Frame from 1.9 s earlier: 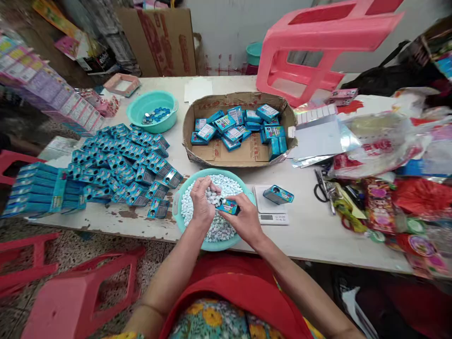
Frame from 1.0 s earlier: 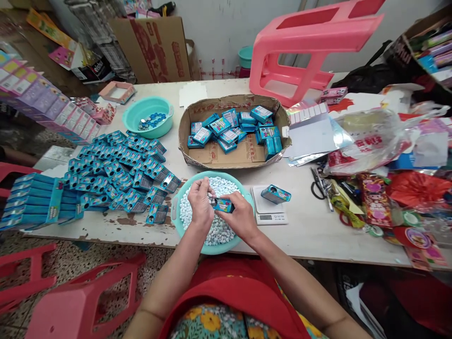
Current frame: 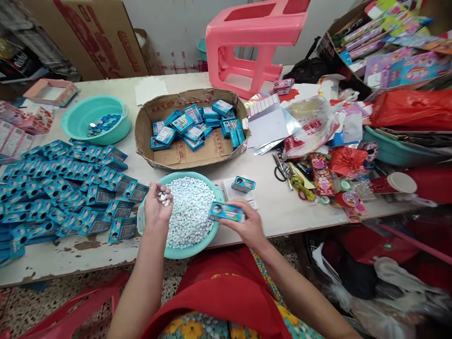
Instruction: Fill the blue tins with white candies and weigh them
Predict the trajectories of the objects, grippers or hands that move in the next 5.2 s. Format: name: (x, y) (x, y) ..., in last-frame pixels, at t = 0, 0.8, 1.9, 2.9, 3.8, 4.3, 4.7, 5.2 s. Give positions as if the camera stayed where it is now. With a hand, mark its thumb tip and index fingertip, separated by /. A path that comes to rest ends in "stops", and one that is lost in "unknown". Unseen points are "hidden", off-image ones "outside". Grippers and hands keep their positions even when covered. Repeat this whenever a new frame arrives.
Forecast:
blue candy tin: (227, 212) (278, 204) (278, 204) (276, 205) (236, 200) (215, 202) (203, 208) (194, 213)
blue candy tin: (244, 185) (243, 185) (242, 185) (244, 187) (95, 247) stops
left hand: (160, 183)/(161, 188) (178, 188)/(181, 194) (187, 195)/(184, 189) (246, 188)/(247, 175) (98, 244)/(80, 252) (192, 203)/(190, 203) (161, 194)/(167, 201) (158, 191)/(167, 203)
right hand: (222, 221)/(226, 205) (242, 186)/(248, 180) (240, 187)/(247, 180) (276, 208)/(286, 201) (232, 205)/(241, 196) (207, 208)/(216, 197) (195, 218)/(201, 204) (187, 221)/(189, 209)

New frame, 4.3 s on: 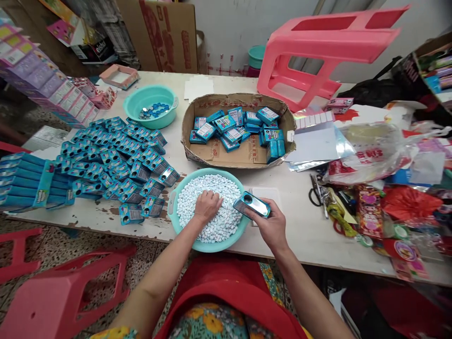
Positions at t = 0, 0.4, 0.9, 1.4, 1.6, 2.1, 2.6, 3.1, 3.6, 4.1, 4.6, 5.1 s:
blue candy tin: (253, 205) (240, 208) (228, 210) (229, 207) (241, 209) (278, 201) stops
blue candy tin: (232, 136) (232, 136) (232, 136) (232, 136) (232, 136) (233, 134) (225, 140) (248, 210) (242, 238) (232, 215) (223, 214) (224, 209)
left hand: (223, 200)/(219, 199) (206, 184)/(208, 191) (210, 180)/(213, 193) (211, 175)/(212, 187) (218, 184)/(215, 190) (242, 141)/(238, 135) (243, 135)/(241, 136) (246, 185)/(247, 182) (230, 199)/(225, 198) (214, 187)/(213, 191) (210, 183)/(210, 193) (212, 179)/(213, 189)
right hand: (247, 209)/(256, 201) (234, 215)/(241, 204) (224, 216)/(228, 206) (228, 212)/(232, 201) (241, 216)/(246, 204) (281, 200)/(285, 195) (305, 214)/(310, 205) (254, 213)/(259, 193) (244, 245)/(246, 232) (230, 220)/(234, 209) (218, 218)/(220, 207) (220, 214)/(221, 204)

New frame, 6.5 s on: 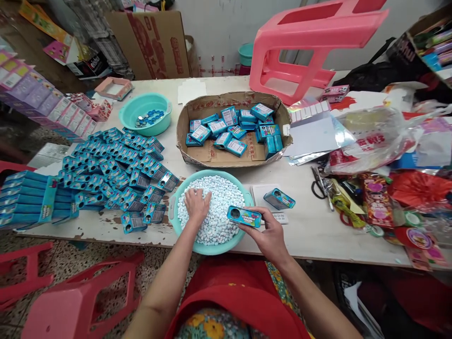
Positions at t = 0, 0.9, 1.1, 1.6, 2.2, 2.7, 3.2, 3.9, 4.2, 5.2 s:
blue candy tin: (279, 199) (279, 199) (279, 199) (279, 199) (279, 199) (279, 199) (279, 199) (279, 199) (280, 199) (242, 209)
blue candy tin: (244, 218) (229, 208) (226, 210) (225, 205) (226, 205) (223, 203) (228, 203) (311, 228) stops
left hand: (209, 195)/(204, 192) (211, 183)/(211, 184) (210, 180)/(211, 187) (205, 172)/(208, 184) (209, 173)/(210, 183) (210, 174)/(212, 182) (214, 171)/(217, 178) (217, 190)/(215, 192) (221, 192)/(221, 193) (219, 191)/(225, 193)
right hand: (242, 227)/(248, 213) (225, 213)/(228, 203) (223, 214)/(225, 203) (221, 209)/(225, 199) (222, 209)/(226, 198) (223, 209)/(226, 199) (227, 210)/(232, 199) (311, 229)/(329, 229) (282, 202)/(291, 198) (239, 217)/(244, 209)

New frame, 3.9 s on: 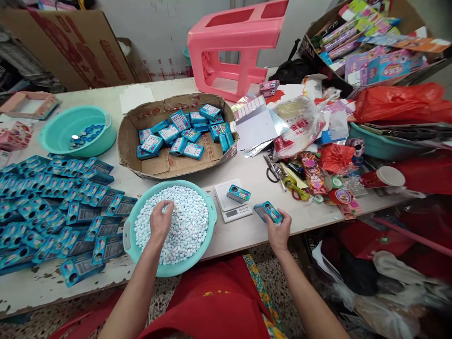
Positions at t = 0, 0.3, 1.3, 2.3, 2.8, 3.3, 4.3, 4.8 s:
blue candy tin: (238, 194) (237, 194) (192, 220) (235, 194) (234, 193) (234, 193) (35, 252) (36, 266)
blue candy tin: (268, 213) (269, 214) (269, 214) (269, 214) (269, 214) (269, 214) (265, 214) (235, 195)
left hand: (172, 203)/(172, 205) (172, 205)/(174, 206) (169, 205)/(176, 206) (170, 205)/(170, 202) (170, 205)/(170, 200) (197, 188)/(199, 195) (30, 269)/(32, 268) unknown
right hand: (266, 215)/(279, 211) (237, 198)/(244, 192) (186, 232)/(190, 221) (238, 200)/(244, 191) (246, 230)/(250, 223) (244, 233)/(246, 228) (256, 215)/(271, 205) (231, 197)/(236, 191)

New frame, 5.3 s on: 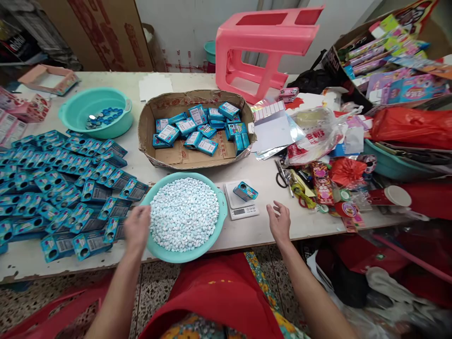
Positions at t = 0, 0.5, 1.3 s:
blue candy tin: (245, 191) (245, 191) (210, 205)
left hand: (150, 207)/(149, 211) (189, 200)/(187, 205) (179, 184)/(182, 187)
right hand: (269, 206)/(273, 201) (265, 212)/(267, 208) (206, 211)/(209, 198)

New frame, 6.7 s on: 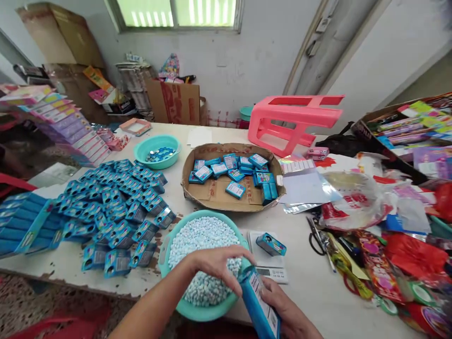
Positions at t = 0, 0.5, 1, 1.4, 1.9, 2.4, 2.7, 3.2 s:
blue candy tin: (258, 301) (248, 289) (236, 275) (218, 271) (215, 261) (218, 254) (221, 252) (215, 250)
left hand: (242, 290)/(253, 263) (222, 242)/(217, 237) (203, 238)/(203, 245) (196, 236)/(200, 240) (197, 229)/(199, 235) (200, 225)/(203, 236) (205, 223)/(205, 230) (203, 222)/(206, 228)
right hand: (261, 292)/(247, 281) (247, 287)/(251, 271) (231, 277)/(238, 262) (216, 274)/(220, 259) (214, 264)/(216, 252) (215, 260)/(216, 249) (217, 257)/(218, 246) (212, 258)/(214, 247)

